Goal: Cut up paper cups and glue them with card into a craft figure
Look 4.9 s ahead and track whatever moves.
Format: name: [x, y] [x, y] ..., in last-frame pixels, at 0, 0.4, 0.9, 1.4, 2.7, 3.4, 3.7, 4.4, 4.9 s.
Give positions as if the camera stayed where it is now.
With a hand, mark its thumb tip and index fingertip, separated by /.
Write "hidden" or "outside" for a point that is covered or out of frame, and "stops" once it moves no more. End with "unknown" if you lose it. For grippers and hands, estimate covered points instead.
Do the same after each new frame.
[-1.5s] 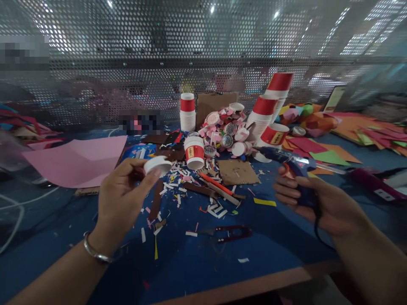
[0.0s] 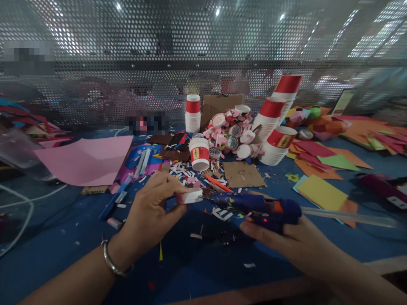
white paper cup base (craft figure): [190, 197] [190, 197] [191, 197] [191, 197] [166, 169] [168, 169] [170, 171] [181, 200] [187, 214]
blue hot glue gun: [262, 209] [263, 214] [263, 214] [262, 212] [271, 173] [273, 182] stops
small pink paper tab: hidden hidden hidden hidden hidden hidden hidden [202, 194] [194, 214]
left hand: [182, 198]/[194, 196] [182, 199]/[193, 197] [181, 200]/[192, 199] [181, 197]/[192, 197] [169, 170]/[164, 171] [169, 172]/[165, 172] [170, 174]/[166, 174] [180, 196]/[181, 199] [183, 207]/[186, 213]
right hand: [240, 222]/[235, 218] [239, 225]/[233, 213] [239, 227]/[235, 201] [240, 225]/[237, 222] [276, 178]/[292, 195] [191, 182]/[194, 183] [193, 178]/[194, 180] [201, 194]/[201, 193] [195, 219]/[198, 216]

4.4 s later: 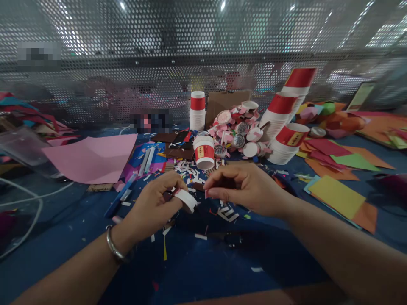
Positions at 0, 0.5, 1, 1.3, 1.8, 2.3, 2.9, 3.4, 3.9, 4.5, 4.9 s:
white paper cup base (craft figure): [186, 200] [191, 214] [193, 220] [194, 220] [192, 207] [194, 193] [194, 192] [197, 192] [201, 193] [177, 162] [218, 123]
small pink paper tab: [207, 194] [199, 215] [199, 222] [199, 223] [203, 206] [195, 178] [195, 178] [197, 179] [206, 186] hidden hidden
left hand: [184, 195]/[185, 199] [187, 207]/[190, 212] [189, 211]/[191, 217] [190, 213]/[191, 219] [192, 206]/[193, 204] [198, 195]/[185, 188] [199, 191]/[188, 186] [202, 193]/[190, 183] [198, 201]/[195, 193] [181, 162]/[173, 161] [218, 125]/[216, 126]
right hand: [206, 194]/[206, 193] [200, 220]/[203, 217] [198, 227]/[203, 219] [199, 228]/[204, 217] [208, 192]/[210, 190] [216, 177]/[217, 182] [214, 183]/[216, 186] [217, 180]/[219, 183] [209, 192]/[211, 185] [217, 180]/[215, 177] [208, 197]/[207, 198]

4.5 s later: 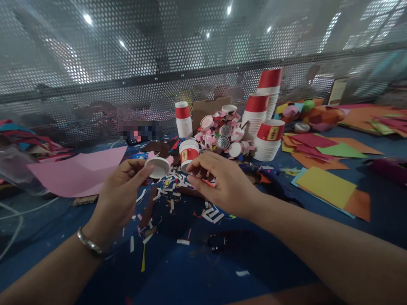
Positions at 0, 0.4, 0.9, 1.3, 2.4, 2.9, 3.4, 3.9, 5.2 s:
white paper cup base (craft figure): [157, 167] [197, 127] [216, 113] [174, 129] [184, 211] [181, 211] stops
white marker with teal end: [137, 169] [137, 169] [137, 169] [137, 169] [137, 169] [136, 166] [136, 148] [197, 171] [202, 164]
grey marker: [131, 173] [131, 173] [131, 173] [131, 173] [131, 173] [135, 163] [140, 152] [183, 210] [197, 175]
small grey marker cap: hidden hidden hidden hidden hidden hidden hidden [188, 186] [170, 183]
left hand: [157, 165]/[151, 165] [196, 129]/[193, 130] [215, 110]/[212, 111] [173, 136]/[174, 138] [187, 224]/[185, 223] [141, 171]/[135, 168] [142, 158]/[139, 162] [195, 187]/[193, 211] [176, 178]/[167, 200]
right hand: [190, 178]/[189, 177] [186, 198]/[186, 199] [187, 198]/[188, 197] [192, 194]/[194, 195] [200, 187]/[206, 192] [201, 188]/[207, 192] [198, 186]/[202, 190] [182, 172]/[191, 178] [185, 162]/[189, 173]

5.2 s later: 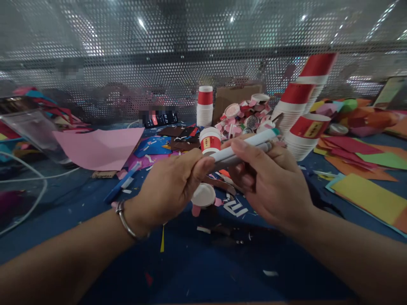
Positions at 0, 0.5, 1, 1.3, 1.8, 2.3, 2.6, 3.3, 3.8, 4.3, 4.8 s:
white marker with teal end: [245, 145] [251, 144] [210, 182] [213, 178] [214, 178] [200, 180] [211, 171] [238, 153] [216, 174] [207, 183] [209, 176]
grey marker: [245, 154] [229, 172] [221, 182] [224, 175] [222, 182] [208, 182] [219, 176] [245, 164] [225, 178] [215, 187] [219, 178]
small grey marker cap: [206, 161] [159, 140] hidden hidden hidden hidden hidden hidden hidden hidden hidden
left hand: [213, 157]/[197, 180] [167, 129]/[168, 143] [191, 201]/[200, 178] [202, 211]/[205, 189] [202, 211]/[208, 193] [200, 210]/[196, 198] [200, 215]/[205, 194] [200, 173]/[202, 167] [202, 217]/[208, 188] [203, 218]/[206, 195] [204, 218]/[205, 198]
right hand: [230, 138]/[230, 153] [238, 136]/[240, 147] [200, 187]/[202, 187] [204, 180]/[206, 181] [208, 180]/[213, 185] [194, 184]/[198, 190] [202, 174]/[204, 174] [223, 152]/[220, 151] [205, 174]/[211, 178] [196, 187]/[201, 185] [200, 178]/[206, 183]

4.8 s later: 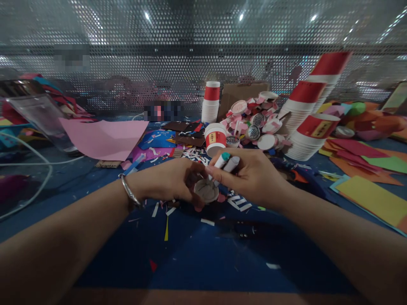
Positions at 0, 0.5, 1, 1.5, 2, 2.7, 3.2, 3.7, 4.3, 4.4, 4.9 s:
white marker with teal end: [220, 164] [211, 167] [216, 169] [214, 171] [211, 164] [216, 167] [215, 166] [217, 166] [232, 154] stops
grey marker: [231, 165] [220, 171] [227, 173] [223, 173] [219, 167] [225, 170] [224, 168] [225, 170] [240, 158] stops
left hand: [208, 209]/[209, 190] [207, 210]/[211, 191] [205, 212]/[212, 190] [205, 211]/[211, 188] [203, 212]/[211, 190] [204, 212]/[214, 189] [206, 212]/[212, 190] [205, 212]/[210, 189] [200, 179]/[208, 162] [197, 170]/[208, 157] [203, 166]/[209, 158]
right hand: [207, 169]/[213, 175] [196, 175]/[202, 173] [206, 173]/[211, 178] [201, 174]/[210, 178] [197, 169]/[204, 170] [203, 168]/[209, 173] [202, 167]/[216, 175] [205, 168]/[211, 174] [220, 149]/[220, 155] [222, 146]/[223, 150] [223, 145]/[223, 152]

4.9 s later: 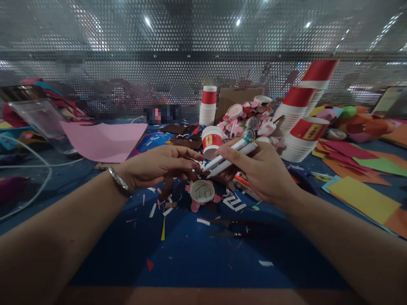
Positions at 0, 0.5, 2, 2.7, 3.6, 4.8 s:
white marker with teal end: [227, 154] [225, 153] [244, 140] [225, 149] [145, 136] [145, 136]
grey marker: [233, 159] [232, 159] [246, 156] [236, 160] [223, 170] [225, 177]
small grey marker cap: hidden hidden [209, 152] [194, 160] hidden hidden
left hand: [199, 167]/[206, 160] [197, 157]/[207, 157] [209, 145]/[213, 128] [202, 150]/[205, 149] [195, 168]/[194, 159] [199, 207]/[205, 185]
right hand: [216, 148]/[218, 154] [216, 146]/[220, 151] [229, 132]/[231, 140] [222, 141]/[220, 148] [204, 171]/[208, 174] [209, 177]/[219, 188]

